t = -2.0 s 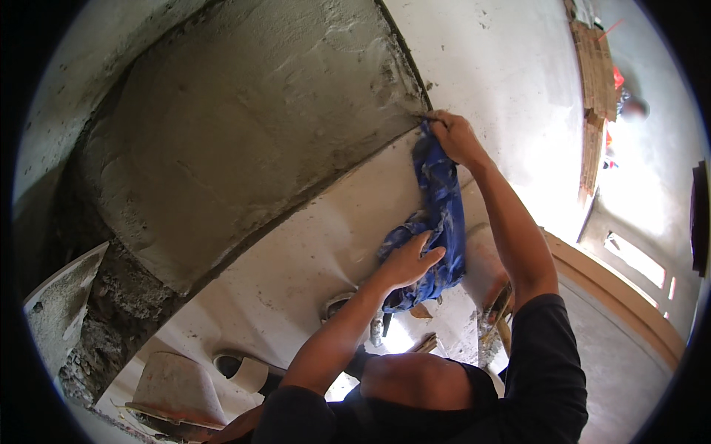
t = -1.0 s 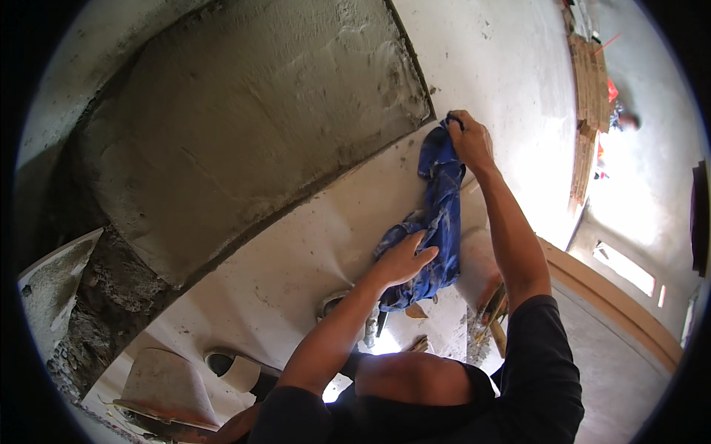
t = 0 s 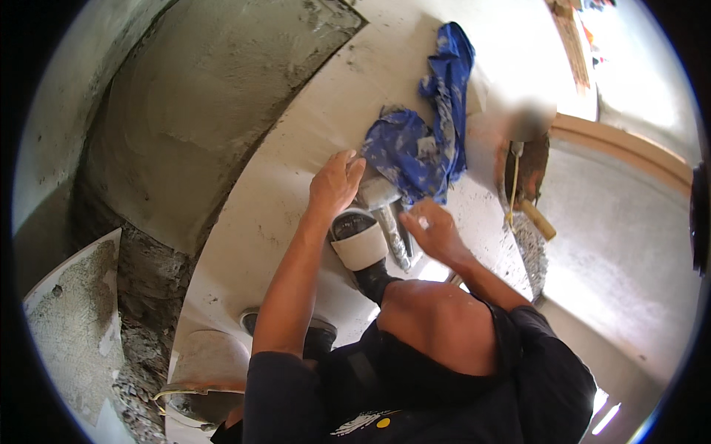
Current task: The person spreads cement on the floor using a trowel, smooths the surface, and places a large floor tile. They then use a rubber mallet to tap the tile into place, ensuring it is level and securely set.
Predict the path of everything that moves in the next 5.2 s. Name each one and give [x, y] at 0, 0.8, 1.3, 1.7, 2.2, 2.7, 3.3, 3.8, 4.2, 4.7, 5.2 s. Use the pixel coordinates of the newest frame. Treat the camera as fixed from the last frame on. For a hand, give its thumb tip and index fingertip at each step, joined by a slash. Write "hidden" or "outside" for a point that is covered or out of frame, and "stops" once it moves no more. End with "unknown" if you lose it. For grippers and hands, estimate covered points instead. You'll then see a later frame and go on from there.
blue patterned cloth: [428, 133] [436, 120] [433, 115] [443, 94] stops
metal hammer: hidden [421, 213] [448, 251] outside [328, 35] [338, 25] [352, 25] [345, 33] [346, 29] [336, 38] [343, 32]
left hand: [363, 162]/[351, 153] [403, 175]/[406, 156] [394, 172]/[400, 144] [386, 129]/[375, 100] [292, 123]/[277, 123] [278, 91]/[261, 98] [301, 95]/[284, 106] [288, 96]/[270, 106] [300, 91]/[279, 102] [298, 110]/[280, 122] [315, 119]/[297, 127]
right hand: [410, 213]/[417, 208] [409, 223]/[419, 206] [449, 282]/[461, 285] [417, 37]/[392, 56] [336, 28]/[351, 38] [329, 24]/[355, 39] [333, 20]/[360, 28] [328, 27]/[359, 36] [335, 22]/[362, 30] [320, 30]/[352, 30] [330, 24]/[353, 23]

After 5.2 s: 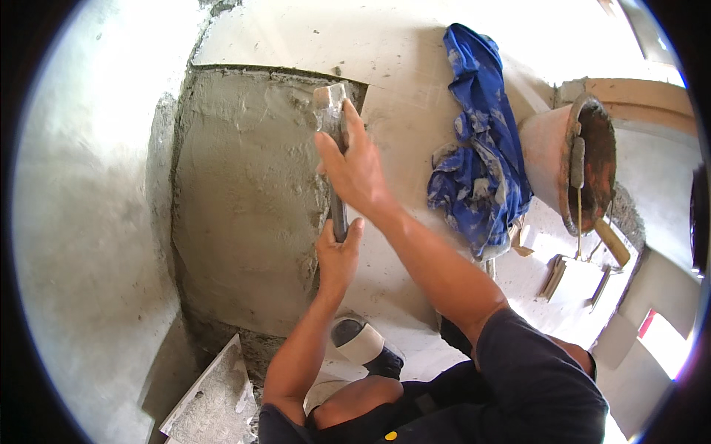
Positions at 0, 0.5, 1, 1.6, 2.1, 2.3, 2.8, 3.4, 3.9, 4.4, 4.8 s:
blue patterned cloth: [481, 147] [481, 147] [481, 147] [481, 147] [476, 152] [476, 154] [474, 150] [473, 146] [450, 148] [461, 180] [459, 187]
metal hammer: [336, 161] [511, 94] [512, 70] [510, 96] [510, 96] [510, 96] [510, 70] [514, 42] [514, 42] [495, 58] [497, 66]
left hand: [364, 218]/[352, 228] [387, 258]/[379, 247] [383, 275]/[377, 267] [378, 268]/[371, 260] [384, 260]/[377, 250] [379, 260]/[371, 250] [313, 329]/[304, 322] [323, 329]/[308, 320] [465, 230]/[436, 213] [450, 260]/[448, 241] [458, 255]/[443, 239]
right hand: [325, 129]/[350, 100] [501, 58]/[512, 60] [506, 70]/[519, 71] [449, 106]/[460, 101] [470, 197]/[476, 179] [480, 207]/[478, 191] [501, 87]/[513, 89] [488, 66]/[508, 77] [486, 128]/[487, 131] [492, 83]/[504, 85] [445, 101]/[443, 87]

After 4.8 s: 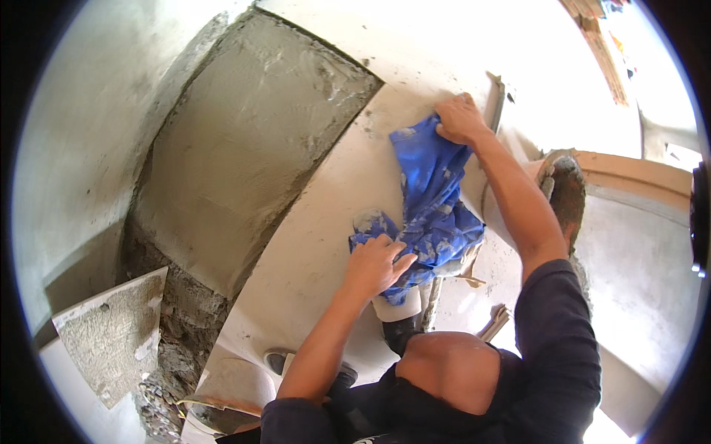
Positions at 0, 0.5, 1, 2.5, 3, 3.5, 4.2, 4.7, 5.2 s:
blue patterned cloth: [428, 205] [435, 225] [454, 193] [415, 190] [422, 195] [405, 209] [359, 221] [322, 243] [510, 159]
left hand: [411, 259]/[400, 240] [440, 179]/[428, 172] [432, 178]/[424, 172] [418, 220]/[418, 210] [426, 219]/[424, 210] [423, 229]/[422, 219] [362, 275]/[364, 260] [344, 284]/[343, 270] [538, 235]/[539, 205]
right hand: [442, 123]/[445, 113] [416, 112]/[422, 114] [392, 94]/[387, 86] [330, 189]/[324, 180] [362, 125]/[365, 113] [338, 171]/[333, 166] [268, 265]/[269, 265] [233, 315]/[231, 304] [635, 77]/[623, 67]

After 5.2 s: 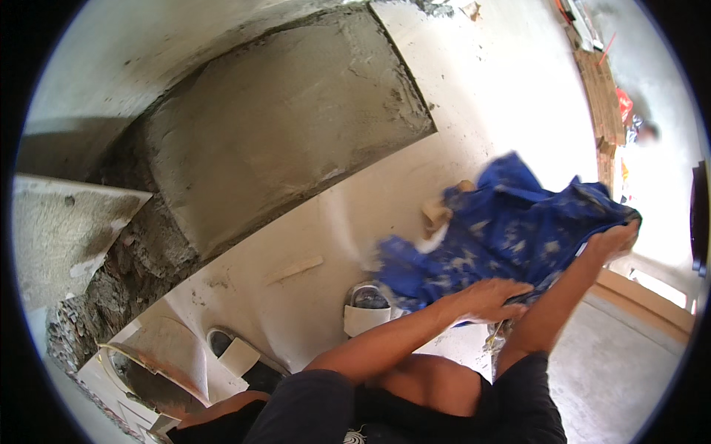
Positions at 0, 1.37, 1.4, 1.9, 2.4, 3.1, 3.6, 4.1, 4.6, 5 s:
blue patterned cloth: [505, 235] [434, 120] [434, 120] [440, 107] [420, 96] [424, 109] [418, 104] [469, 114] [478, 152] [488, 171]
left hand: [515, 299]/[521, 277] [438, 215]/[423, 182] [438, 215]/[423, 182] [435, 207]/[429, 185] [437, 209]/[429, 186] [437, 210]/[428, 186] [438, 211]/[428, 187] [439, 210]/[429, 185] [439, 211]/[429, 189] [429, 222]/[419, 198]
right hand: [630, 208]/[624, 198] [401, 52]/[408, 48] [397, 46]/[404, 43] [437, 5]/[444, 6] [383, 19]/[391, 14] [386, 7]/[398, 4] [376, 10]/[386, 6] [516, 40]/[527, 39] [490, 157]/[491, 149] [465, 156]/[465, 145]

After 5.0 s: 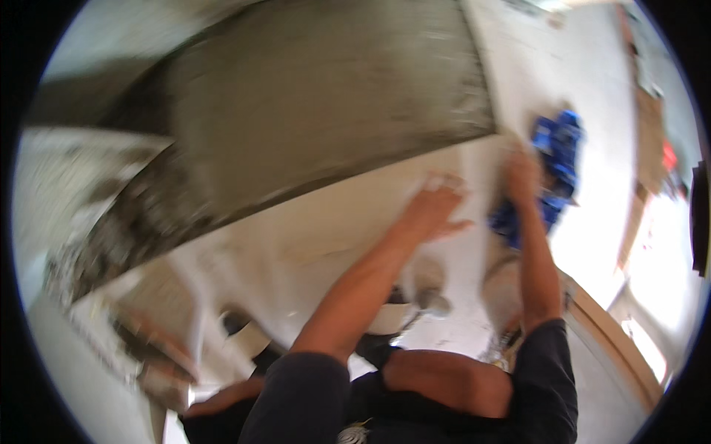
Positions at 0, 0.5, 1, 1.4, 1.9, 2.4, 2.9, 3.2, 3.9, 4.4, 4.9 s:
mortar bucket with yellow handle: [153, 339] [153, 339] [159, 330] [156, 344] [156, 364] stops
large beige tile with cement-coated back: [72, 183] [72, 183] [72, 183] [72, 183] [72, 183] [72, 183] [65, 184] [59, 190] [146, 211] [177, 224] [171, 237]
left hand: [472, 226]/[465, 197] [202, 307]/[199, 291] [119, 330]/[129, 324] [128, 348]/[138, 337] [137, 369]/[151, 365] [123, 366]/[126, 362] [81, 312]/[86, 304] [80, 310]/[84, 302] [58, 279]/[59, 296] [70, 294]/[64, 297] [78, 344]/[86, 359]
right hand: [518, 162]/[520, 151] [462, 104]/[460, 116] [83, 216]/[104, 190] [138, 337]/[162, 307] [138, 356]/[155, 343] unknown

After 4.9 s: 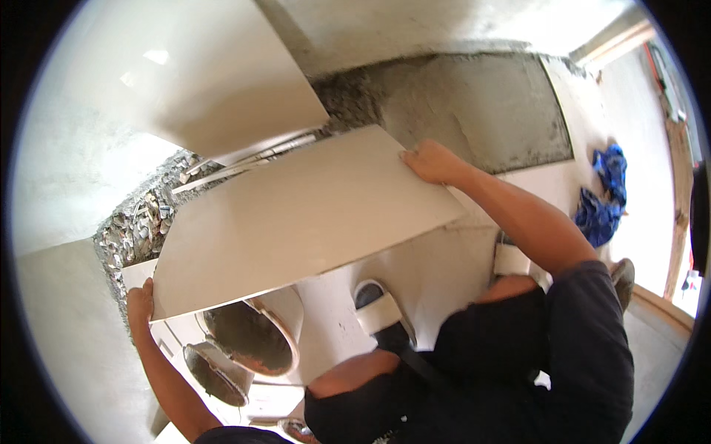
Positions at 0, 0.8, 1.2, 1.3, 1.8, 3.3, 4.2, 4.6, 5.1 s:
large beige tile with cement-coated back: [300, 222] [417, 175] [448, 166] [460, 159] [538, 126] [573, 152] [530, 133] [490, 147] [466, 158]
left hand: [147, 277]/[146, 298] [245, 252]/[247, 268] [284, 168]/[264, 209] [334, 107]/[290, 154] [603, 31]/[563, 5] [594, 14]/outside [578, 40]/[548, 31] [422, 62]/[384, 84] [361, 191]/[362, 202]
right hand: [405, 153]/[421, 162] [568, 164]/[557, 162] [578, 209]/[574, 206] [577, 224]/[573, 221] [565, 258]/[557, 260] [556, 309]/[557, 302] [565, 255]/[556, 262] [585, 235]/[573, 239] [579, 155]/[577, 170]

